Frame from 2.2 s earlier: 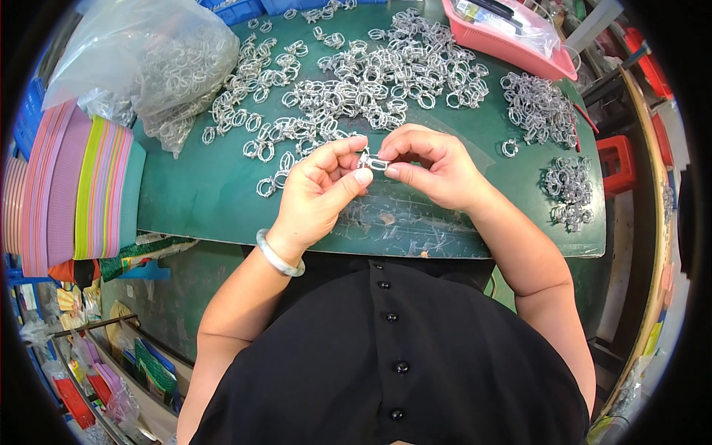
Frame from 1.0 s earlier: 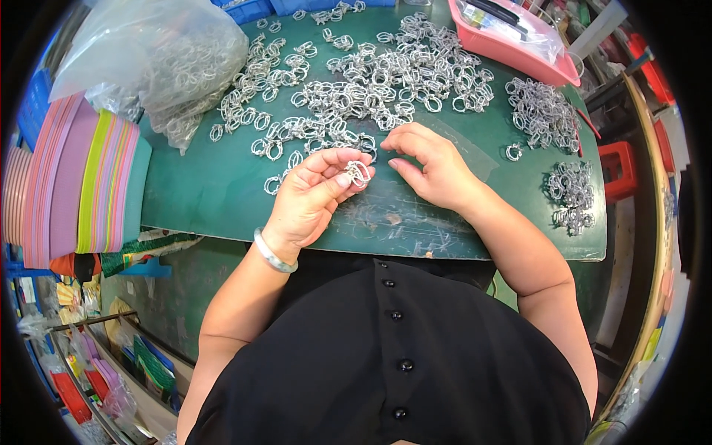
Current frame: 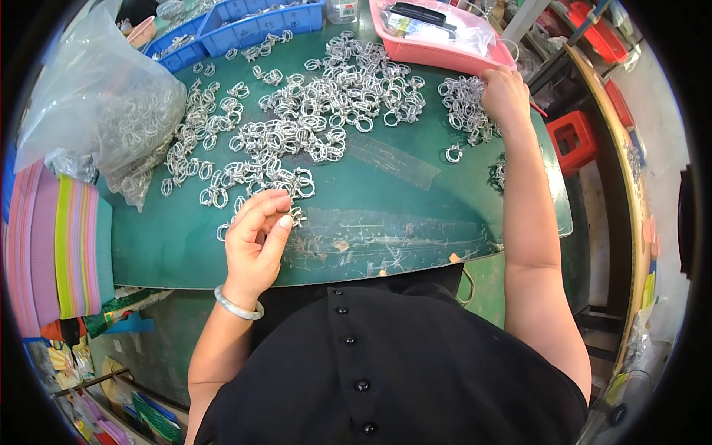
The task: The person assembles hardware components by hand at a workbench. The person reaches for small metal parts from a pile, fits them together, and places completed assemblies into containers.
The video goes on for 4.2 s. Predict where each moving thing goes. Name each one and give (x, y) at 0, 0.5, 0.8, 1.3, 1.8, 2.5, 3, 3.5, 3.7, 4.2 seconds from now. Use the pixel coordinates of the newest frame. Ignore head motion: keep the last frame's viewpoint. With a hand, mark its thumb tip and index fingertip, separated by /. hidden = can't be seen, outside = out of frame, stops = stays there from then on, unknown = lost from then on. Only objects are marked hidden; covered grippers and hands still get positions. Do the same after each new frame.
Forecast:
pile of silver hose clamps: (350, 89) (358, 87) (351, 101) (332, 143) (317, 125) (320, 122) (333, 138) stops
left hand: (287, 219)/(288, 201) (285, 222)/(289, 203) (282, 222)/(287, 203) (286, 220)/(288, 200) (282, 230)/(288, 211) (284, 236)/(289, 216) (288, 240)/(289, 220) (293, 242)/(296, 223) (294, 230)/(291, 197) (301, 199)/(303, 174)
right hand: (490, 85)/(485, 79) (385, 83)/(394, 61) (364, 99)/(378, 75) (347, 171)/(351, 134) (317, 46)/(329, 26) (339, 93)/(351, 79) (408, 84)/(397, 72) (415, 112)/(405, 90) (371, 133)/(358, 98) (322, 210)/(306, 178)

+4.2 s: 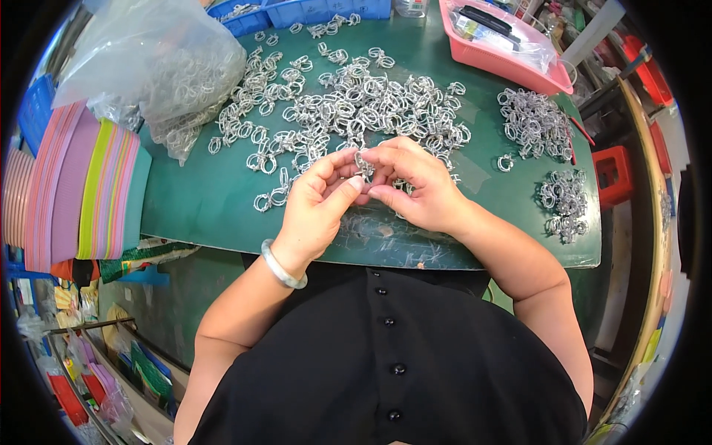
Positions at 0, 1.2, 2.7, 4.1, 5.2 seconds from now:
silver wire hose clamp: (365, 167) (368, 171) (368, 180) (334, 212) hidden
silver wire hose clamp: hidden hidden hidden (392, 173) (373, 168)
left hand: (355, 177)/(360, 153) (342, 175)/(355, 156) (356, 189)/(359, 157) (346, 181)/(356, 173) (357, 182)/(362, 155)
right hand: (374, 191)/(366, 157) (383, 179)/(373, 158) (378, 192)/(372, 151) (403, 170)/(401, 163) (393, 166)/(380, 158)

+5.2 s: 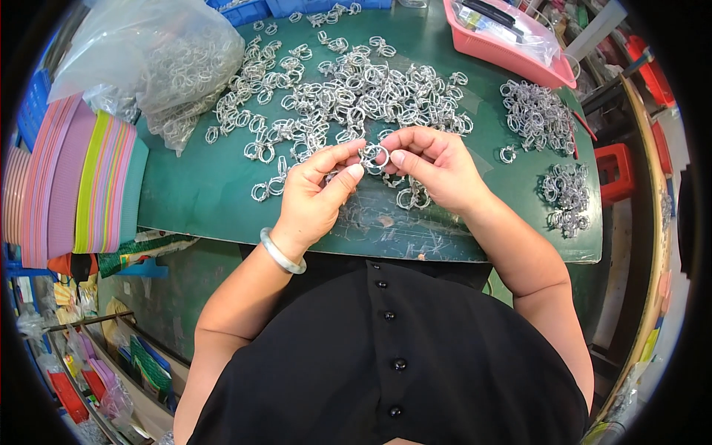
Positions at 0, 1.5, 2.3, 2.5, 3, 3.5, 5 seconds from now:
silver wire hose clamp: hidden (340, 198) (320, 192) (324, 192) (339, 181) hidden hidden
silver wire hose clamp: (374, 157) (365, 155) (334, 170) (338, 175) (345, 175) (336, 173) (336, 176)
silver wire hose clamp: hidden hidden (392, 138) (399, 139) (382, 164) (375, 159) (373, 165)
left hand: (357, 171)/(362, 143) (353, 169)/(362, 145) (320, 161)/(338, 141) (330, 161)/(345, 145) (377, 177)/(380, 145) (364, 172)/(366, 145) (368, 183)/(358, 141)
right hand: (394, 154)/(381, 147) (388, 166)/(381, 154) (408, 155)/(399, 136) (408, 147)/(403, 132) (392, 152)/(381, 156) (397, 150)/(375, 149) (393, 167)/(381, 147)

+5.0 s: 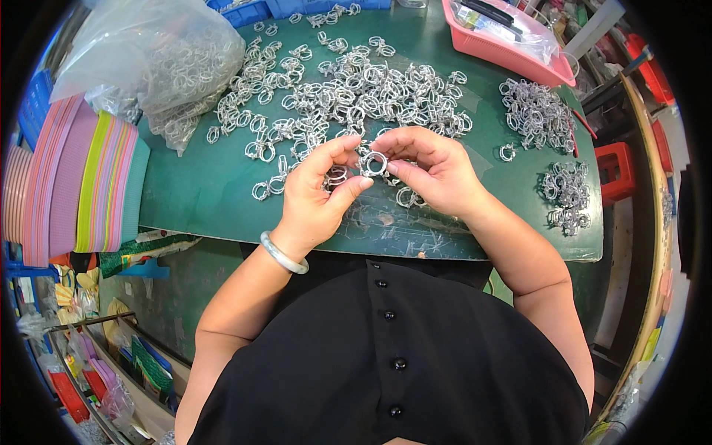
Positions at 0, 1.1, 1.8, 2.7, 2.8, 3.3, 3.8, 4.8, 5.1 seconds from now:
silver wire hose clamp: (373, 164) (332, 160) (342, 170) (344, 169) (342, 169) (331, 170) stops
silver wire hose clamp: hidden hidden (392, 134) (376, 152) stops
left hand: (367, 181)/(357, 140) (317, 163)/(334, 130) (363, 171)/(368, 162) (368, 165)/(369, 141) (367, 166)/(367, 141) (358, 165)/(363, 140) (363, 168)/(366, 137) (360, 167)/(363, 148) (362, 171)/(366, 141)
right hand: (393, 165)/(380, 146) (399, 163)/(391, 148) (398, 145)/(385, 138) (393, 150)/(380, 152) (393, 148)/(378, 152) (395, 145)/(379, 148) (394, 148)/(387, 150) (389, 164)/(383, 146) (391, 161)/(389, 136)

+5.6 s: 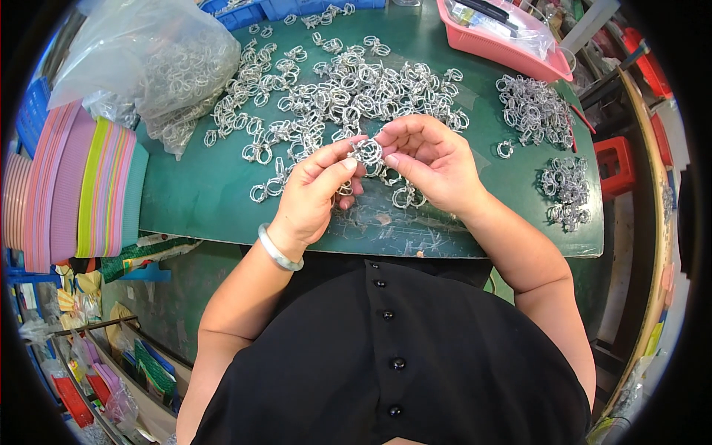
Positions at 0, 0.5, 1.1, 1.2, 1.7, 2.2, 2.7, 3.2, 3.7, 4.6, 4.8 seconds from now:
silver wire hose clamp: (344, 187) (319, 172) (320, 179) (320, 177) (320, 184) (332, 173) (331, 174) (329, 175) (340, 190) stops
silver wire hose clamp: (367, 152) (331, 159) (332, 165) (331, 164) (328, 176) hidden hidden hidden hidden hidden hidden
silver wire hose clamp: hidden hidden hidden hidden (385, 147) (377, 152) (375, 154) (374, 154) (375, 155) (375, 159) (378, 162)
left hand: (350, 161)/(361, 138) (295, 153)/(331, 126) (310, 156)/(335, 142) (306, 156)/(330, 142) (318, 160)/(332, 152) (362, 173)/(359, 141) (362, 172)/(363, 147) (359, 172)/(359, 149) (341, 143)/(360, 161) (351, 149)/(361, 170) (355, 159)/(361, 169)
right hand: (392, 156)/(386, 130) (386, 170)/(380, 147) (387, 176)/(379, 154) (385, 172)/(379, 146) (394, 151)/(389, 138) (381, 166)/(387, 144) (381, 173)/(381, 136) (382, 175)/(377, 138) (381, 174)/(379, 141) (383, 175)/(377, 145) (383, 175)/(377, 147)

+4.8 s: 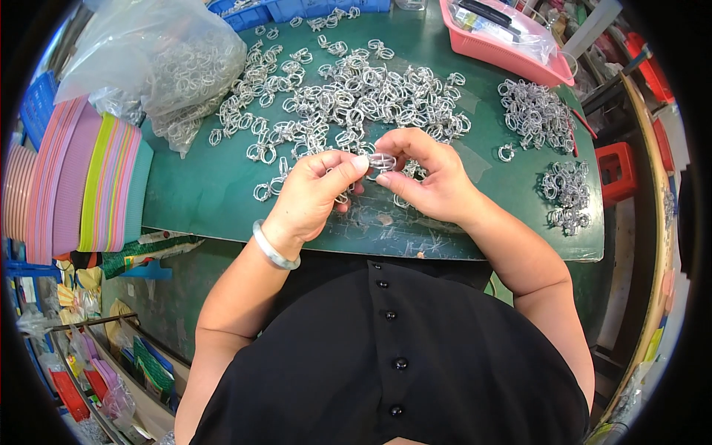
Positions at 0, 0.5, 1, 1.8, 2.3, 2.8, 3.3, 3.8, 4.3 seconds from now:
silver wire hose clamp: (380, 162) (376, 161) (364, 166) hidden hidden hidden hidden hidden hidden
silver wire hose clamp: hidden hidden hidden hidden hidden hidden (370, 143) (366, 165) (357, 169)
left hand: (358, 159)/(364, 169) (362, 175)/(361, 157) (340, 154)/(361, 157) unknown
right hand: (385, 176)/(380, 148) (384, 178)/(379, 139) (384, 183)/(382, 144) (394, 170)/(388, 146) (394, 151)/(392, 137) (392, 160)/(390, 146) (385, 162)/(390, 139) (394, 165)/(380, 155) (391, 223)/(391, 196)

